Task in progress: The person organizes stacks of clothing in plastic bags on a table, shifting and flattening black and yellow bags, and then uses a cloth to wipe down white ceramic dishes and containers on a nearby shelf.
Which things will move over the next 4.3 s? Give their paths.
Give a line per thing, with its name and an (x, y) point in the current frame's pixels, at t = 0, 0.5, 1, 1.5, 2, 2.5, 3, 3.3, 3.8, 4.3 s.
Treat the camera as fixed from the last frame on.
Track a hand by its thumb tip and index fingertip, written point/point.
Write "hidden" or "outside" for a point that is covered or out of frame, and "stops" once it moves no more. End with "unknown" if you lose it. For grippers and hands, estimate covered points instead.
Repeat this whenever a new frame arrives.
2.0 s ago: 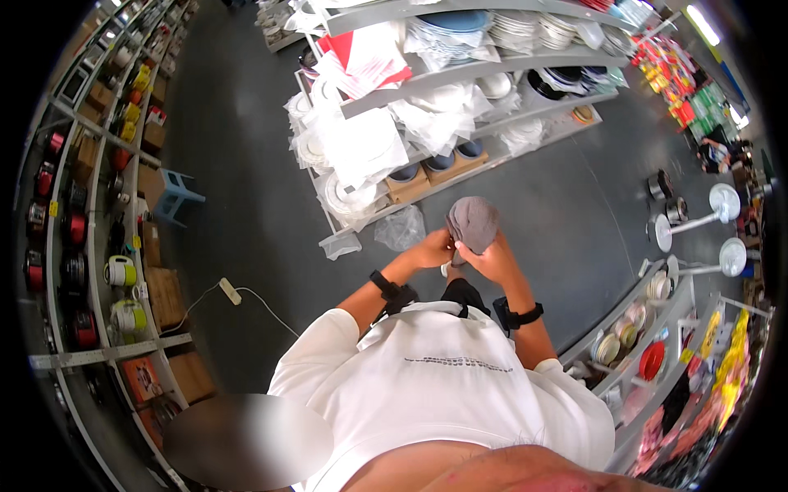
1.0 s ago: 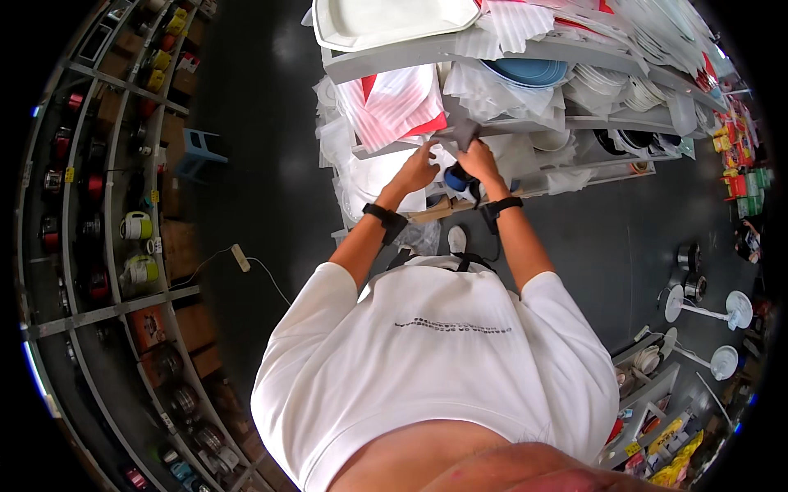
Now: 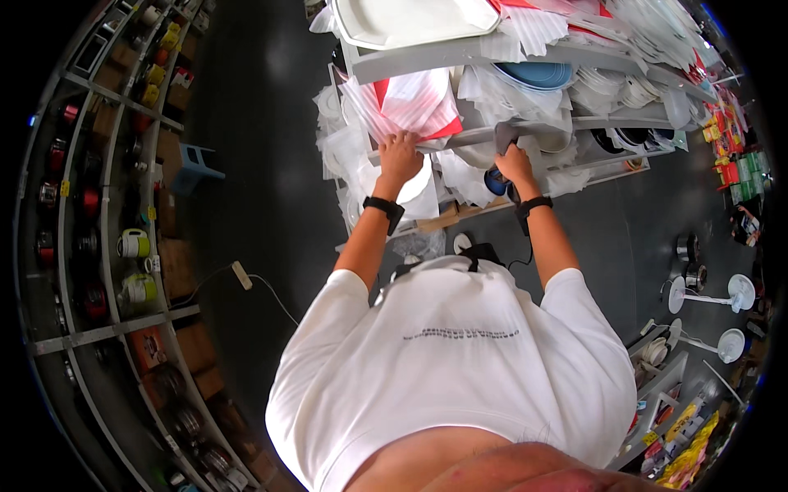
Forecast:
gray and blue cleaning cloth: (504, 145) (473, 163) (590, 75) (588, 70) (530, 64) (592, 67) (538, 74) (488, 92) (432, 87) (359, 77)
left hand: (418, 155)/(414, 135) (425, 168)/(421, 146) (468, 86)/(468, 68) (516, 54)/(501, 6) (523, 61)/(500, 1) (521, 61)/(504, 10) (535, 139)/(514, 110) (447, 114)/(452, 107) (372, 112)/(386, 93) (365, 91)/(338, 59)
right hand: (496, 154)/(506, 151) (470, 171)/(475, 166) (574, 87)/(580, 71) (580, 76)/(583, 65) (529, 80)/(531, 70) (588, 71)/(589, 67) (532, 87)/(529, 88) (507, 91)/(502, 88) (446, 99)/(444, 91) (365, 122)/(365, 101)

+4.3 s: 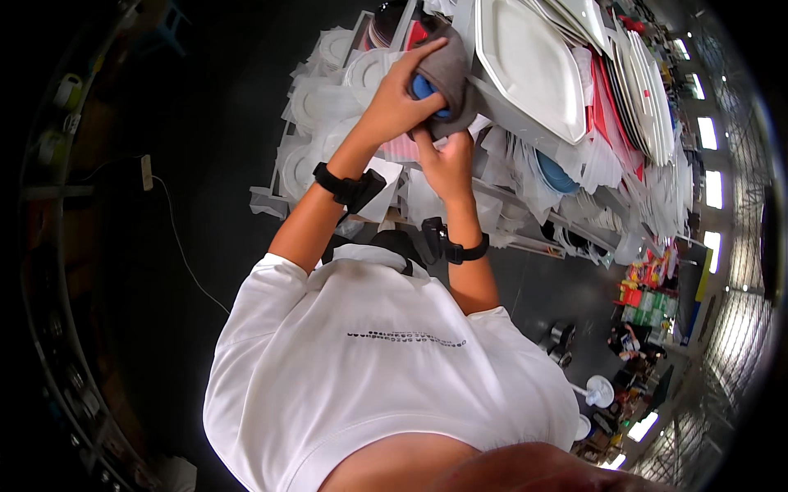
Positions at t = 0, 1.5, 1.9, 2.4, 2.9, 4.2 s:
gray and blue cleaning cloth: (442, 81) (439, 79) (418, 54) (404, 89) (443, 76) (464, 123)
left hand: (437, 100)/(438, 46) (418, 61)/(397, 30) (401, 32)/(419, 25) (377, 69)/(402, 57) (427, 47)/(431, 32) (452, 140)/(456, 128)
right hand: (410, 129)/(423, 106) (523, 150)/(532, 144) (524, 141)/(530, 139) (520, 139)/(526, 140) (523, 136)/(528, 138) (459, 155)/(440, 140)

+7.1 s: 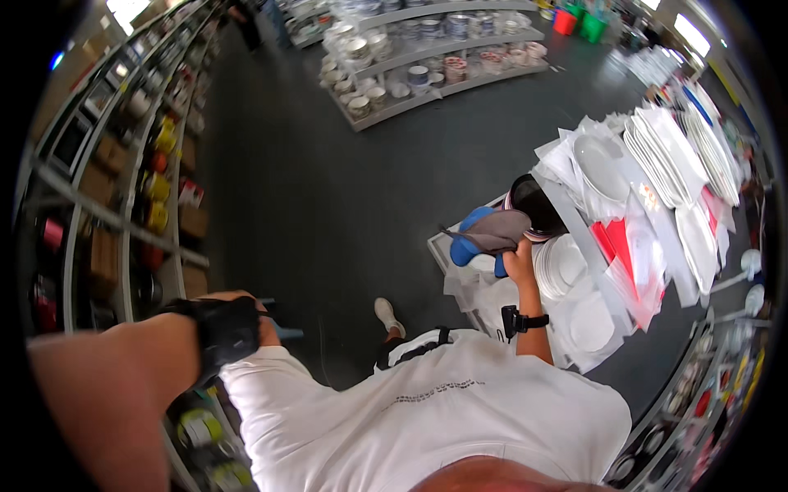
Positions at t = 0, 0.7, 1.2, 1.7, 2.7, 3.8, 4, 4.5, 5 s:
gray and blue cleaning cloth: (490, 234) (408, 147) (390, 76) (379, 59) (420, 6) (396, 18) (397, 23) (400, 28) (399, 33)
right hand: (502, 244)/(497, 229) (427, 147)/(413, 137) (400, 82)/(396, 74) (406, 67)/(400, 63) (421, 11)/(419, 6) (398, 20)/(396, 14) (400, 22)/(400, 16) (402, 24)/(408, 20) (402, 24)/(409, 23)

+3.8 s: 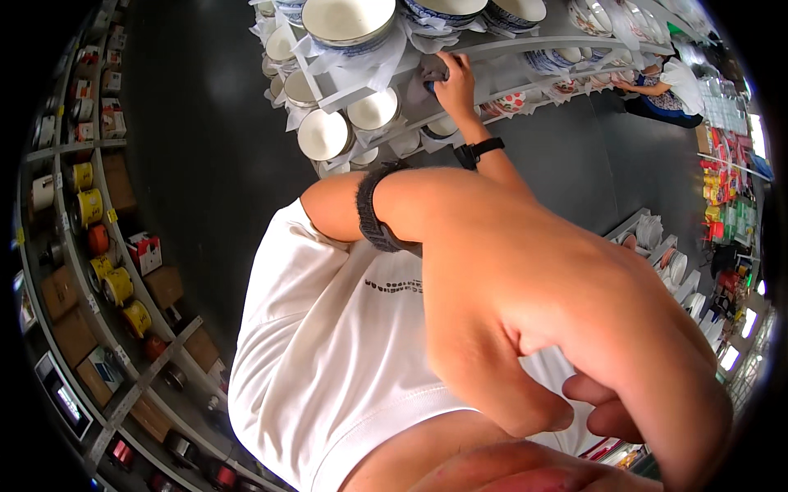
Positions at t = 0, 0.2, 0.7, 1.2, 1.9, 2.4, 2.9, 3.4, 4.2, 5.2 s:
gray and blue cleaning cloth: (435, 74) (431, 75) (434, 76) (428, 85) (432, 86) (469, 75) (465, 82) (421, 93) (378, 159) (161, 260)
left hand: (559, 422)/(634, 489) (569, 406)/(647, 476) (587, 384)/(634, 437) (457, 296)/(534, 285) (346, 100)/(342, 100) (329, 97)/(313, 89) (322, 103)/(309, 102) (319, 103)/(309, 108) (327, 163)/(327, 127) (163, 274)/(160, 271)
right hand: (440, 77)/(438, 55) (442, 72)/(444, 52) (444, 68)/(462, 54) (442, 64)/(458, 54) (448, 65)/(462, 61) (492, 54)/(499, 55) (477, 66)/(478, 63) (440, 78)/(435, 71) (389, 143)/(391, 134) (160, 236)/(152, 241)

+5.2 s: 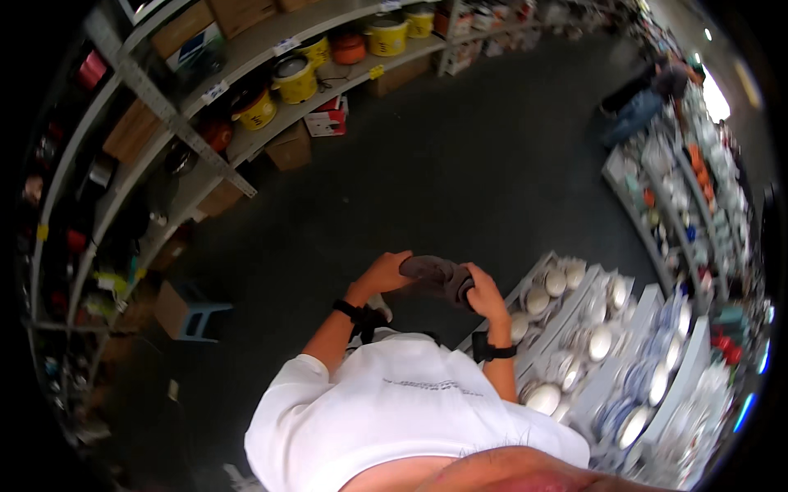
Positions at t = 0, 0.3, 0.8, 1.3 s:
gray and blue cleaning cloth: (437, 278) (395, 208) (323, 112) (301, 47)
left hand: (415, 276)/(413, 265) (365, 209)/(361, 198) (308, 110)/(307, 99) (301, 40)/(293, 39)
right hand: (475, 289)/(462, 266) (435, 220)/(419, 207) (338, 124)/(330, 115) (317, 62)/(314, 63)

